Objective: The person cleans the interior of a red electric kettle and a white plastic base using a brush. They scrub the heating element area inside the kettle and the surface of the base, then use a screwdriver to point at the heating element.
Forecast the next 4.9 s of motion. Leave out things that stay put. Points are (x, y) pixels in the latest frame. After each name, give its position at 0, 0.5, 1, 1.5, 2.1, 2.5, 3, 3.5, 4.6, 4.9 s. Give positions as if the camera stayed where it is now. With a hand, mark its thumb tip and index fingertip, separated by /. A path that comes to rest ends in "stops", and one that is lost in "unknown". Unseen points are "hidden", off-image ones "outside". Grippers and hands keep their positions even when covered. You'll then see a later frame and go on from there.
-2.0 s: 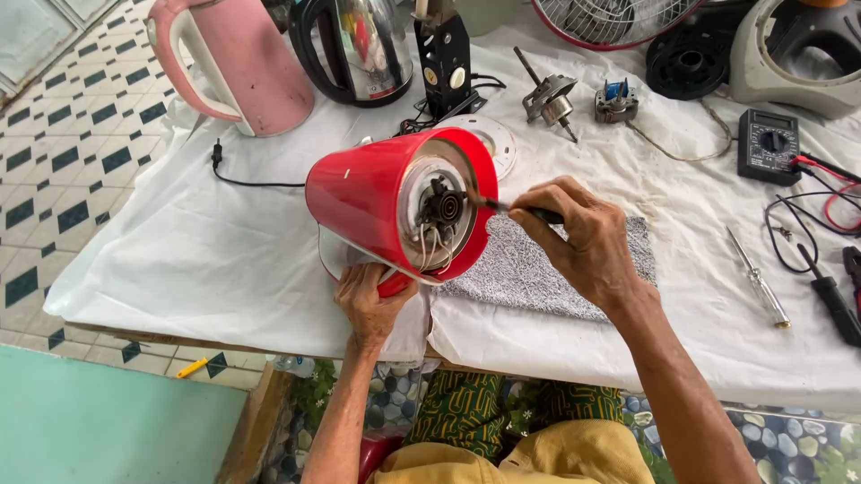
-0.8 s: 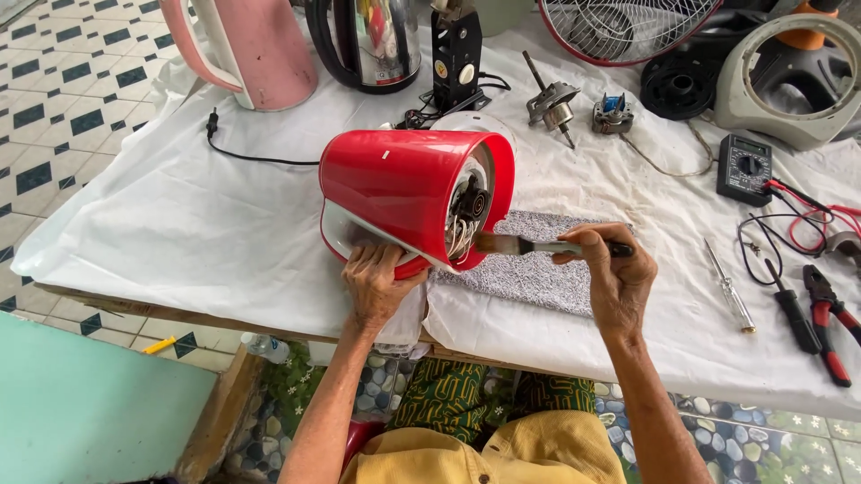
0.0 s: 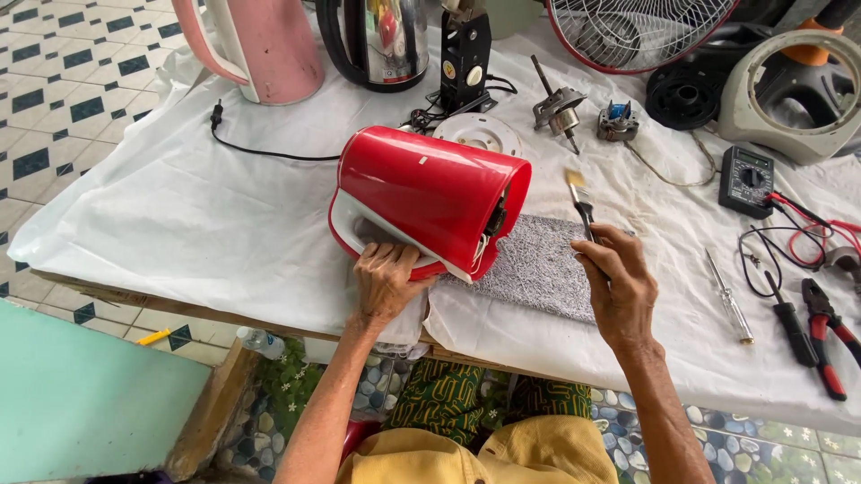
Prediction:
black-handled paintbrush: (585, 212) (572, 237) (573, 235) (575, 234) (586, 234) (588, 235) (591, 228) (579, 239) stops
right hand: (582, 252)/(574, 243) (543, 285)/(553, 248) (542, 283)/(552, 253) (544, 282)/(554, 253) (589, 282)/(575, 251) (590, 273)/(580, 253) (606, 274)/(601, 240) (595, 276)/(580, 256) (597, 276)/(583, 256) (598, 276)/(586, 251)

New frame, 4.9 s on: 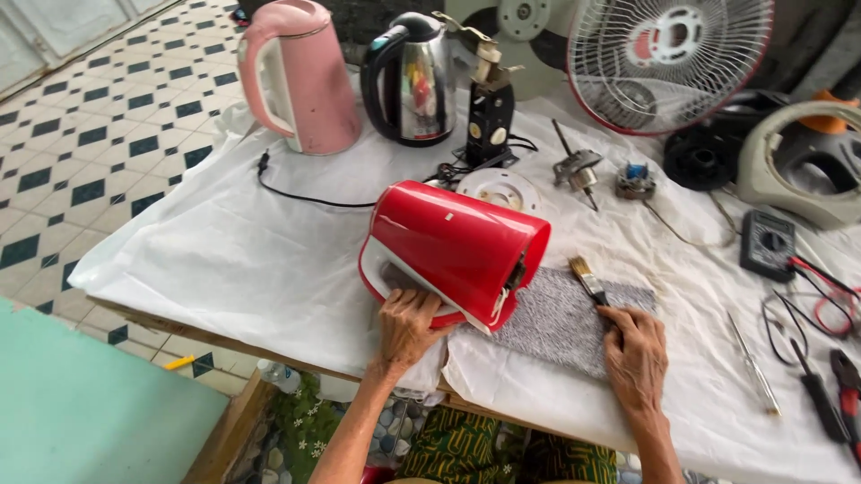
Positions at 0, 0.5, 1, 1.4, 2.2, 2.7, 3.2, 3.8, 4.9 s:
red electric kettle: (455, 253) (460, 253) (458, 251) (456, 251) (433, 263) (438, 259) (443, 258) stops
left hand: (466, 317)/(435, 306) (470, 318)/(439, 304) (470, 316)/(438, 304) (469, 315)/(438, 303) (445, 337)/(424, 309) (453, 327)/(427, 304) (458, 321)/(428, 305) (459, 317)/(431, 304) (463, 316)/(434, 302)

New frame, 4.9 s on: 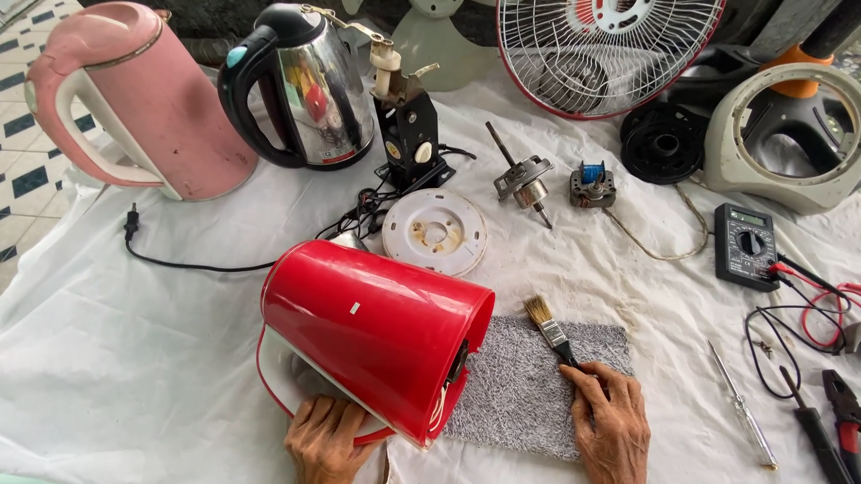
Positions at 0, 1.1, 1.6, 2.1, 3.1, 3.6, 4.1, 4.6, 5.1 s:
left hand: (399, 418)/(361, 405) (400, 422)/(362, 412) (403, 421)/(364, 412) (405, 422)/(365, 406) (406, 425)/(363, 413) (399, 426)/(360, 418) (391, 419)/(353, 419) (390, 430)/(365, 409) (383, 430)/(365, 406)

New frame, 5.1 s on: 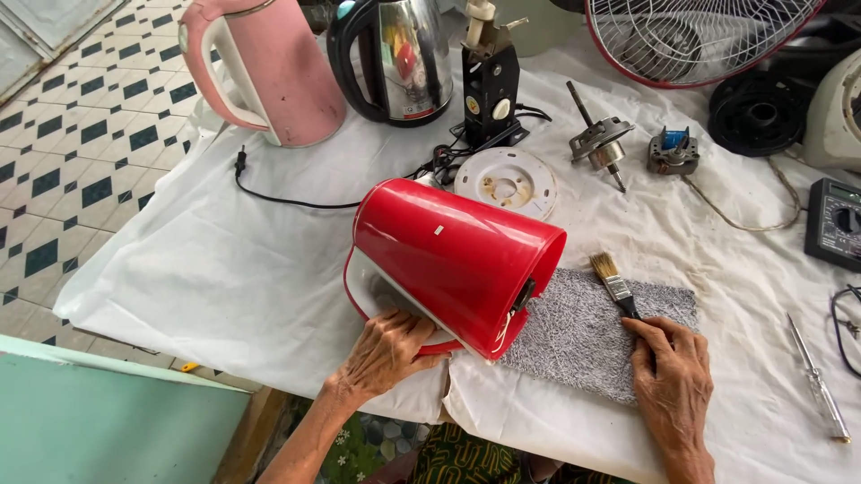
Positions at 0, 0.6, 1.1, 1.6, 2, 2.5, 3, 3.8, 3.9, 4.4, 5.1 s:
red electric kettle: (453, 263) (363, 239) (352, 235) stops
black-handled paintbrush: (623, 296) (624, 298) (624, 299) (623, 297) (620, 294) (619, 292) (623, 296) (622, 296) (619, 297) (629, 208) (636, 219)
round white plastic base: (504, 187) (504, 187) (504, 187) (504, 187) (504, 187) (504, 187) (518, 186) (563, 197) (563, 197) (565, 213) (570, 226)
left hand: (451, 345)/(437, 322) (392, 321)/(368, 303) (393, 317)/(369, 294) (385, 331)/(365, 300) (512, 334)/(511, 299) (520, 198)/(489, 173) (495, 196)/(476, 177) (531, 213)/(523, 193) (529, 213)/(522, 194) (524, 200)/(528, 192) (530, 199)/(540, 191)
right hand: (639, 343)/(627, 319) (640, 343)/(631, 320) (638, 343)/(630, 320) (637, 342)/(629, 319) (632, 339)/(627, 315) (632, 337)/(626, 313) (635, 342)/(628, 317) (637, 342)/(627, 316) (639, 346)/(630, 316) (659, 246)/(644, 223) (681, 236)/(671, 219)

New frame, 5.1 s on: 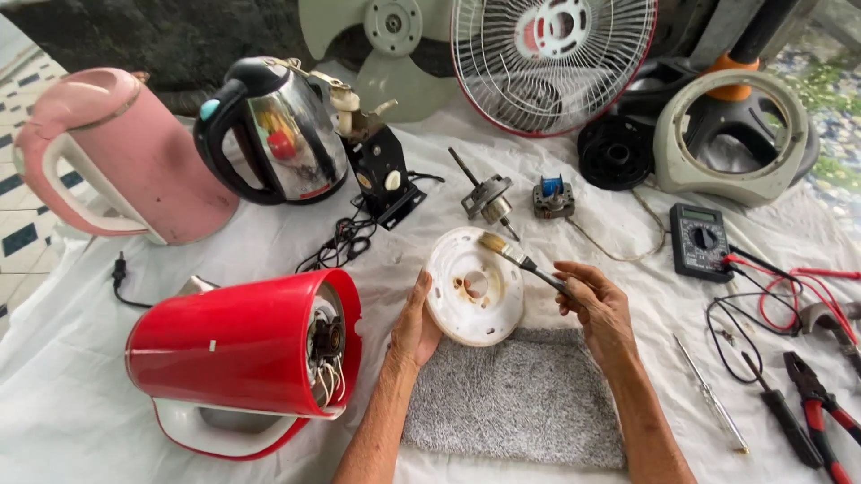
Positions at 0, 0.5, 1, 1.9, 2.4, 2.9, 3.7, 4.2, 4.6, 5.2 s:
black-handled paintbrush: (533, 268) (544, 260) (543, 258) (542, 260) (553, 257) (533, 263) (534, 271) (553, 266) (579, 260) (575, 264)
round white plastic base: (474, 286) (475, 289) (477, 281) (482, 287) (480, 287) (490, 291) (481, 284) (469, 269) stops
left hand: (430, 268)/(443, 253) (426, 275)/(442, 256) (409, 288)/(425, 263) (431, 276)/(451, 257) (432, 276)/(445, 258) (446, 282)/(458, 261) (429, 281)/(442, 257) (418, 275)/(427, 249) (414, 262)/(439, 248) (399, 261)/(435, 247)
right hand: (572, 279)/(562, 263) (588, 273)/(581, 258) (582, 272)/(573, 261) (587, 272)/(572, 262) (598, 272)/(586, 259) (582, 277)/(570, 266) (577, 278)/(560, 274) (595, 276)/(580, 273) (622, 271)/(605, 265) (617, 271)/(599, 269)

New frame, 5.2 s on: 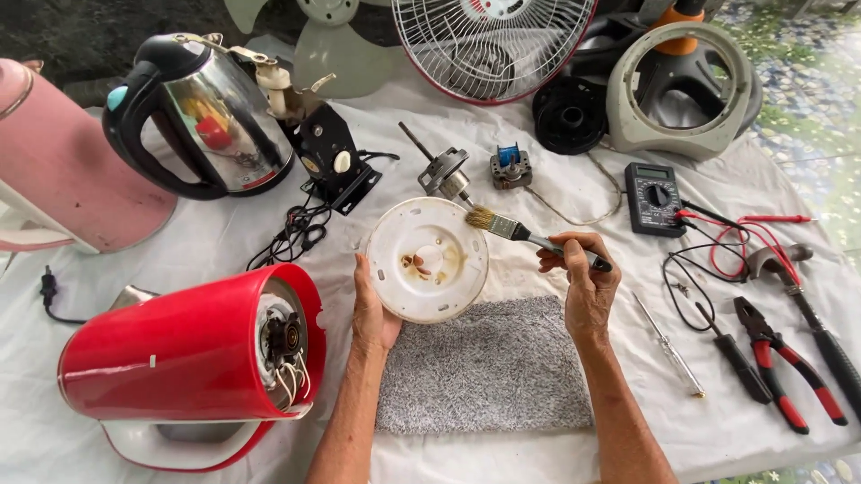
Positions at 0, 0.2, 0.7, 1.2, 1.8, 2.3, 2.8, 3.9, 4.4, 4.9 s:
black-handled paintbrush: (531, 238) (531, 247) (509, 266) (461, 304) (486, 293) (529, 260) (504, 250) (504, 227) (495, 225) (476, 246)
round white plastic base: (426, 259) (417, 250) (410, 247) (413, 247) (414, 248) (425, 258) (459, 280) (433, 252) (427, 247) (425, 252)
left hand: (351, 252)/(390, 233) (347, 250)/(383, 230) (337, 255)/(372, 233) (342, 256)/(376, 234) (345, 258)/(375, 239) (353, 255)/(389, 235) (382, 268)/(413, 256) (400, 281)/(406, 246) (385, 268)/(390, 240) (365, 253)/(380, 228)
right hand: (572, 241)/(555, 241) (565, 244)/(549, 248) (536, 255)/(525, 267) (477, 301)/(475, 303) (500, 283)/(497, 295) (553, 250)/(542, 263) (531, 265)/(520, 257) (537, 241)/(524, 237) (524, 236)/(513, 232) (513, 243)/(497, 243)

